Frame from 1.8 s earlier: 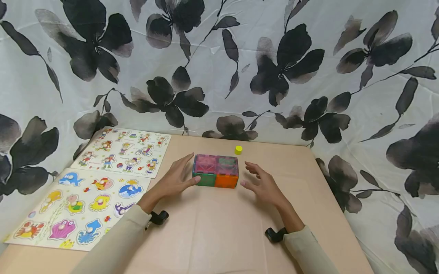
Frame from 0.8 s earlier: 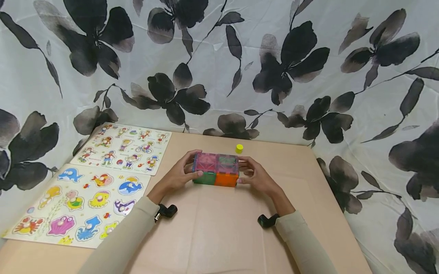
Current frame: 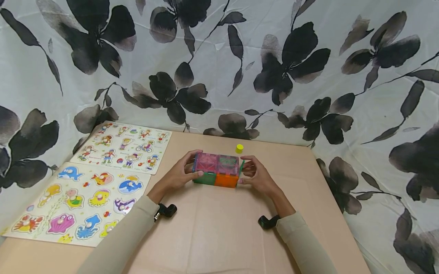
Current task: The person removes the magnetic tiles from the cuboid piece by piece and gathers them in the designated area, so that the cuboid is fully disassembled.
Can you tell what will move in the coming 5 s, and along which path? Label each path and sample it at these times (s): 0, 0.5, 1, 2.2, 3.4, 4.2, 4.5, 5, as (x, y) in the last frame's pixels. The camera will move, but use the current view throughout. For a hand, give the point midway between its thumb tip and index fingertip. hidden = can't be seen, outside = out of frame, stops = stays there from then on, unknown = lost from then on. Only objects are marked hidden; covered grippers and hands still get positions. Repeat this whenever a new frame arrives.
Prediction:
green magnetic tile: (241, 173) (243, 176) (254, 169) (245, 164) stops
pink magnetic tile: (228, 164) (228, 164) (228, 164) (227, 165) (259, 156) (270, 164) stops
right hand: (238, 170) (248, 174) (259, 167) (239, 166) (266, 158) (279, 166) (279, 166) (241, 176)

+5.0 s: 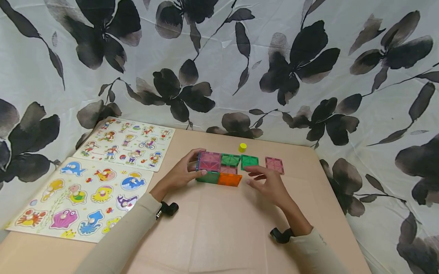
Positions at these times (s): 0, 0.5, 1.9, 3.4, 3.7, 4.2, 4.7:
orange magnetic tile: (230, 180) (229, 181) (283, 171) (299, 172) stops
right hand: (245, 175) (235, 180) (295, 170) (272, 164) (249, 162) (234, 157) (238, 153)

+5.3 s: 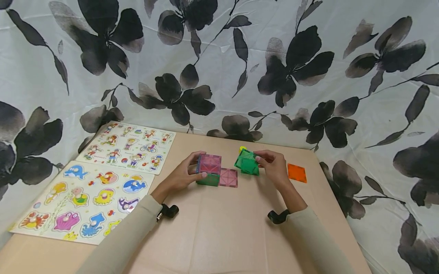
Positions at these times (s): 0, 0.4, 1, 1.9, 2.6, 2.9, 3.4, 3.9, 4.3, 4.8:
green magnetic tile: (246, 160) (256, 180) (252, 188) stops
pink magnetic tile: (228, 177) (228, 177) (228, 177) (229, 178) (231, 182) (235, 185) (264, 182) (280, 190) stops
right hand: (254, 156) (263, 171) (258, 181) (233, 176) (233, 181) (239, 182) (271, 183) (287, 191) (288, 191) (250, 177)

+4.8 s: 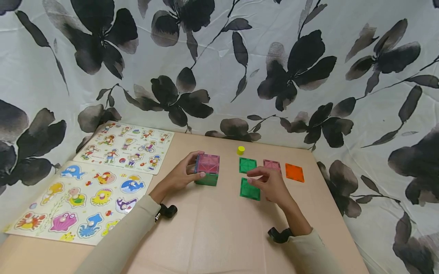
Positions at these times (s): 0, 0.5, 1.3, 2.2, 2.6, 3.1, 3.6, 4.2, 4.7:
pink magnetic tile: (209, 164) (208, 164) (207, 164) (248, 164) (274, 172) (297, 186) (300, 195) stops
right hand: (247, 178) (214, 169) (210, 164) (254, 167) (281, 177) (305, 189) (310, 198) (295, 189) (246, 182)

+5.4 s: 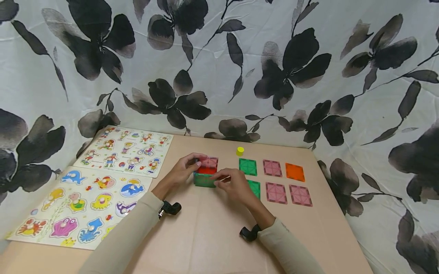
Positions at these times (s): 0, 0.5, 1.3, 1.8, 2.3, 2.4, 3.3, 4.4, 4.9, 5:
green magnetic tile: (205, 180) (208, 185) (244, 209) (246, 211) (245, 213) stops
pink magnetic tile: (209, 162) (209, 162) (209, 162) (209, 162) (209, 162) (209, 162) (209, 162) (218, 159) (240, 170) (245, 174)
right hand: (211, 182) (215, 184) (252, 202) (255, 207) (255, 210) (254, 210) (220, 170) (221, 159) (244, 168) (250, 171)

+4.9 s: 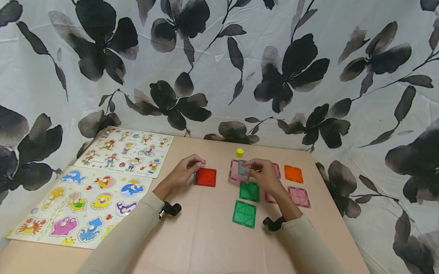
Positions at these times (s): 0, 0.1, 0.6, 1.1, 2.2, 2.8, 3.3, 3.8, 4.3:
pink magnetic tile: (239, 170) (245, 174) (269, 197) (277, 215) (276, 223) stops
red magnetic tile: (206, 177) (206, 177) (206, 177) (206, 177) (206, 177) (206, 177) (205, 177) (209, 182) (226, 190)
blue magnetic tile: (195, 177) (195, 177) (195, 177) (195, 177) (194, 175) (191, 171) (189, 174) (192, 180) (202, 186)
left hand: (201, 165) (201, 165) (201, 165) (201, 164) (200, 163) (198, 169) (189, 175) (191, 181) (203, 188)
right hand: (244, 168) (249, 171) (275, 190) (283, 208) (259, 197) (215, 179) (203, 179) (208, 185) (225, 191)

